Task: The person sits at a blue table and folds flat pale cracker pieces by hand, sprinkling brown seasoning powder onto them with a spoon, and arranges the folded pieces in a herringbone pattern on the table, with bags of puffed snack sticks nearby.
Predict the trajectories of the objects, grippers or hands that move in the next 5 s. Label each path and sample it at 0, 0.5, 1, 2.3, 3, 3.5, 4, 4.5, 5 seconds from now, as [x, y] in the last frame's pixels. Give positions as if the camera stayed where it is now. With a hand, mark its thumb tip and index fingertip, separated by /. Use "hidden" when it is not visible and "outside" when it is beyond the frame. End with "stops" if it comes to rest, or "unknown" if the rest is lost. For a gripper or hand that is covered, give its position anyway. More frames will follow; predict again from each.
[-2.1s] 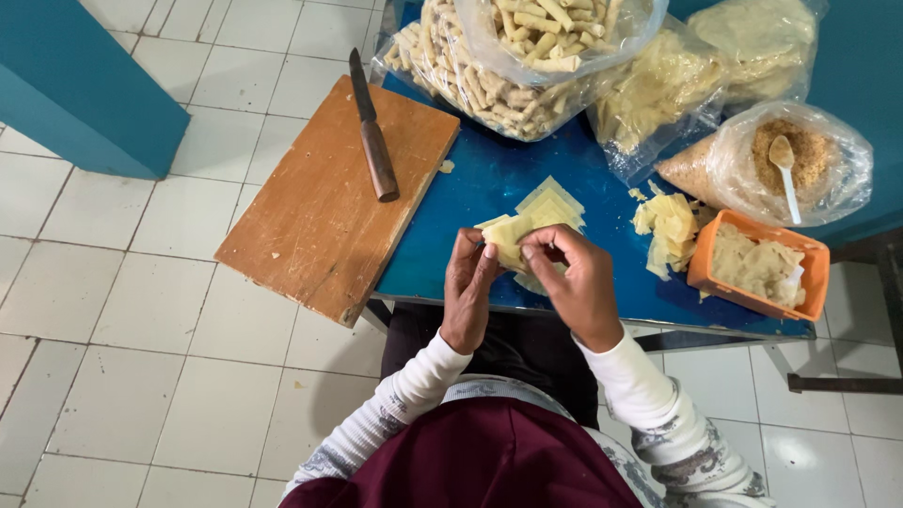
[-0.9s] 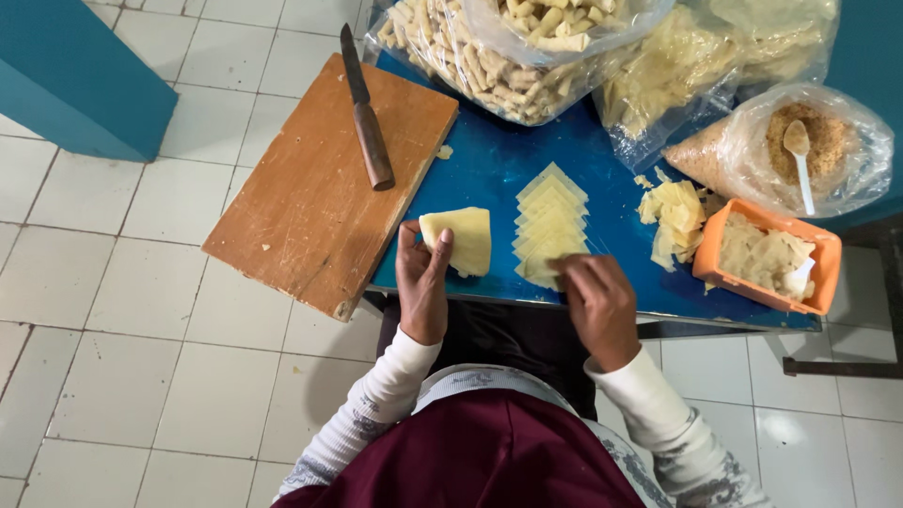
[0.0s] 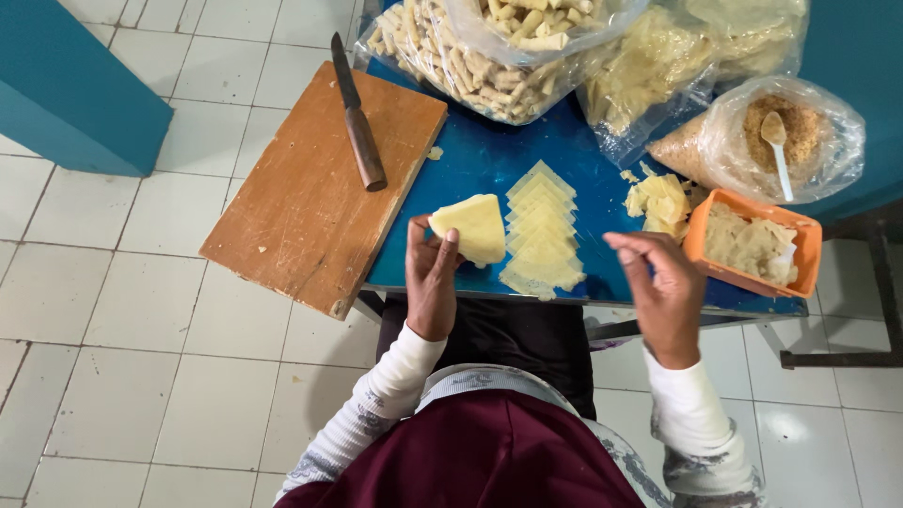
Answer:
stack of pale yellow wrapper sheets: [473, 227] [512, 233] [516, 235] [501, 244] [446, 241] stops
thin pale wrapper sheet: hidden hidden hidden [556, 240] [533, 273] [537, 274] [548, 278] stops
left hand: [451, 228]/[447, 221] [487, 238]/[497, 232] [506, 243]/[503, 238] [483, 242]/[473, 240] [471, 270]/[465, 233] [522, 315]/[529, 282] [513, 311]/[525, 285] [509, 314]/[523, 287] [518, 319]/[525, 285]
right hand: [617, 249]/[609, 237] [520, 246]/[526, 239] [527, 242]/[533, 238] [586, 237]/[578, 227] [547, 292]/[540, 285] [542, 305]/[534, 291] [699, 287]/[732, 250] [686, 287]/[715, 261] [684, 286]/[711, 249]

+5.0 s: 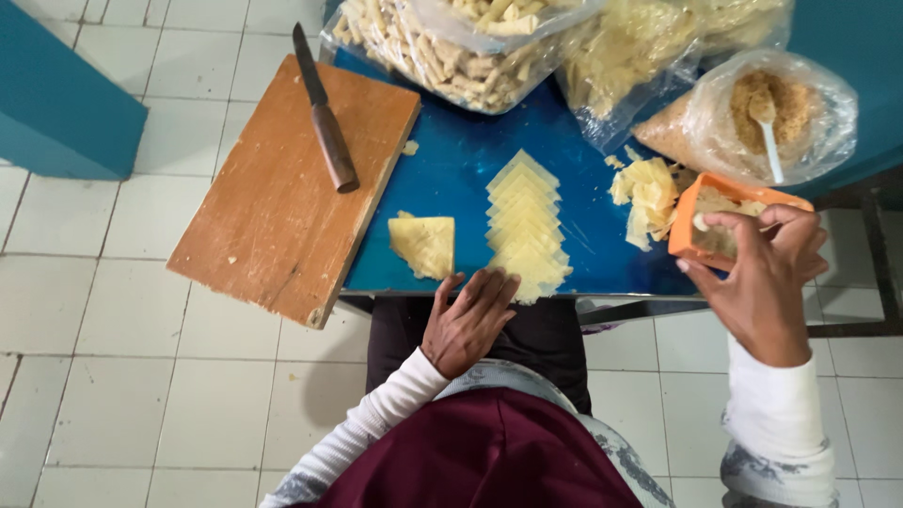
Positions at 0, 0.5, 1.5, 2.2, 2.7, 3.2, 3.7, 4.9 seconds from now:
left hand: [510, 312]/[514, 278] [517, 313]/[519, 273] [542, 319]/[519, 288] [539, 302]/[516, 256] [523, 269]/[512, 221] [532, 269]/[515, 236] [525, 264]/[514, 227] [528, 253]/[512, 198]
right hand: [676, 270]/[703, 231] [579, 270]/[533, 246] [590, 250]/[526, 232] [588, 235]/[537, 202] [597, 223]/[541, 202] [591, 209]/[528, 194] [612, 217]/[550, 190] [568, 226]/[522, 193]

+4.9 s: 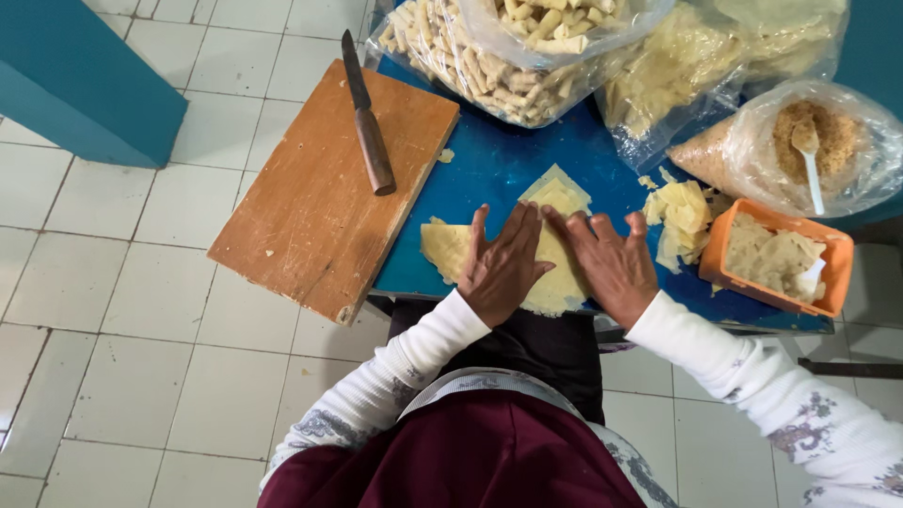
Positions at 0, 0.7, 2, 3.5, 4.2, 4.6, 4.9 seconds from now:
white plastic seasoning spoon: [810, 159] [810, 159] [810, 159] [798, 157] [801, 161] [635, 254] [578, 291]
left hand: [550, 266]/[539, 210] [556, 260]/[539, 212] [555, 250]/[540, 208] [527, 294]/[509, 281] [527, 290]/[520, 288] [523, 296]/[520, 286] [527, 290]/[519, 268]
right hand: [592, 241]/[548, 206] [605, 195]/[552, 177] [607, 193]/[552, 168] [815, 192]/[815, 175] [819, 204]/[821, 187] [686, 289]/[670, 274] [622, 310]/[614, 297]

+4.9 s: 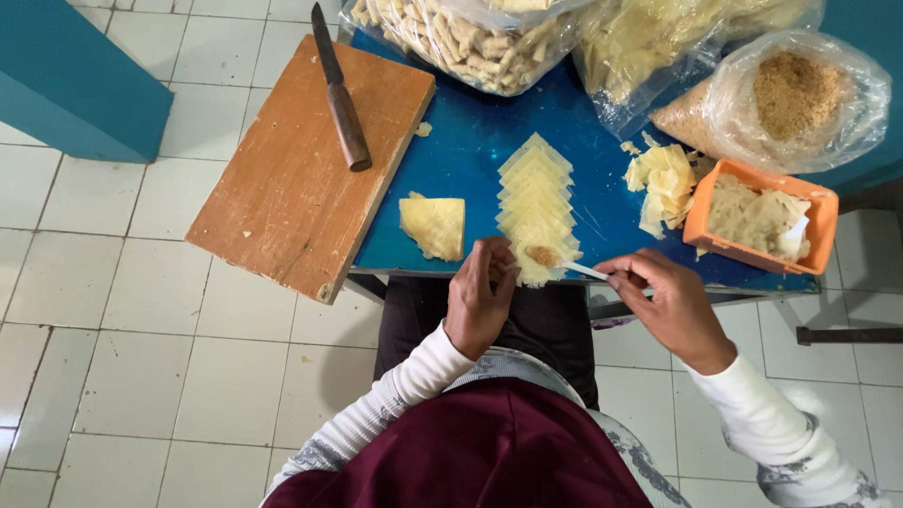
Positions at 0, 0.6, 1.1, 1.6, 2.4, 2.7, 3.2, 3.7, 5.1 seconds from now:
white plastic seasoning spoon: [566, 264] [586, 254] [770, 104] [773, 128] stops
thin pale wrapper sheet: [540, 261] [542, 262] [544, 260] [547, 261] [539, 264] [539, 258] [538, 263] [538, 259] [611, 44]
left hand: [516, 266]/[507, 243] [528, 275]/[519, 246] [534, 289]/[535, 253] [532, 276]/[530, 253] [532, 284]/[536, 260] [524, 260]/[531, 251] [533, 270]/[529, 264] [525, 260]/[528, 254] [545, 302]/[546, 262]
right hand: [612, 283]/[603, 269] [654, 272]/[636, 258] [805, 141]/[807, 114] [575, 282]/[577, 266] [556, 268]/[551, 257] [551, 253]/[552, 247] [538, 269]/[542, 262] [543, 263]/[542, 252] [621, 61]/[629, 35]

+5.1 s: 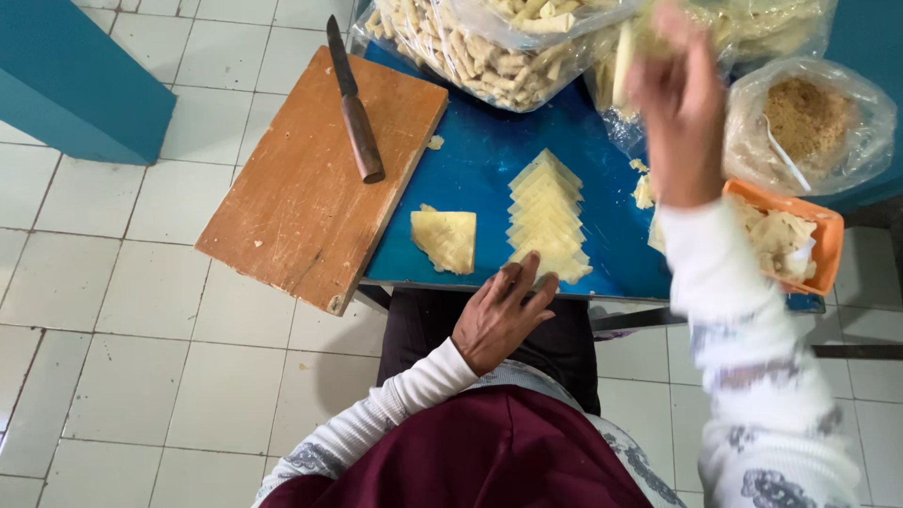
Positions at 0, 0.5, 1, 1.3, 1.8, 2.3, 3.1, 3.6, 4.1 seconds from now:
white plastic seasoning spoon: [782, 151] [782, 151] [782, 151] [782, 151] [782, 151] [782, 151] [770, 148] [777, 148] [800, 143]
thin pale wrapper sheet: [556, 262] [556, 262] [543, 265] [545, 267] [541, 266] [537, 267] [548, 268] stops
left hand: [549, 314]/[551, 275] [545, 320]/[556, 278] [516, 310]/[522, 281] [520, 301]/[533, 268] [514, 294]/[523, 271] [512, 296]/[524, 268] [531, 277]/[531, 271] [524, 275]/[520, 259] [513, 279]/[495, 266]
right hand: [632, 81]/[639, 56] [656, 215]/[659, 214] [578, 255]/[578, 252] [559, 296]/[555, 290] [560, 271]/[564, 265] [554, 280]/[552, 272] [794, 176]/[799, 172] [803, 181]/[798, 174] [828, 179]/[826, 165]

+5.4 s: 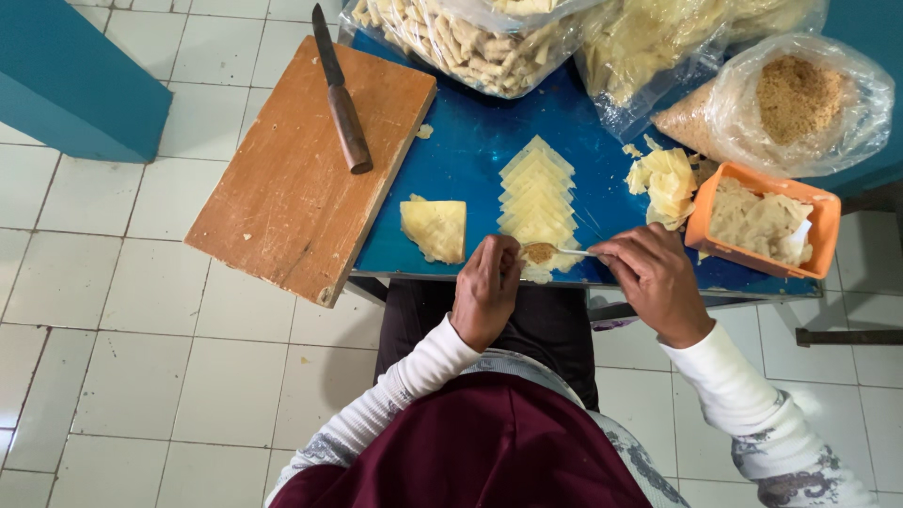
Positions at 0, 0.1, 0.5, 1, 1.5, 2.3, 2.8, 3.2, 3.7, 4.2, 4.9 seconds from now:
white plastic seasoning spoon: [562, 251] [563, 250] [561, 250] [573, 240] [778, 121] [779, 132] stops
left hand: [522, 261]/[514, 249] [525, 264]/[515, 249] [515, 260]/[509, 248] [517, 261]/[515, 245] [511, 259]/[513, 240] [516, 256]/[517, 243] [530, 279]/[522, 244] [525, 286]/[527, 248] [528, 286]/[527, 253] [520, 251]/[524, 246] [528, 254]/[521, 248]
right hand: [605, 257]/[599, 250] [608, 257]/[602, 250] [604, 255]/[598, 249] [618, 249]/[615, 241] [816, 143]/[810, 137] [572, 260]/[577, 248] [571, 271]/[569, 233] [545, 288]/[546, 257] [547, 270]/[544, 257] [545, 246]/[548, 240] [540, 261]/[539, 247]

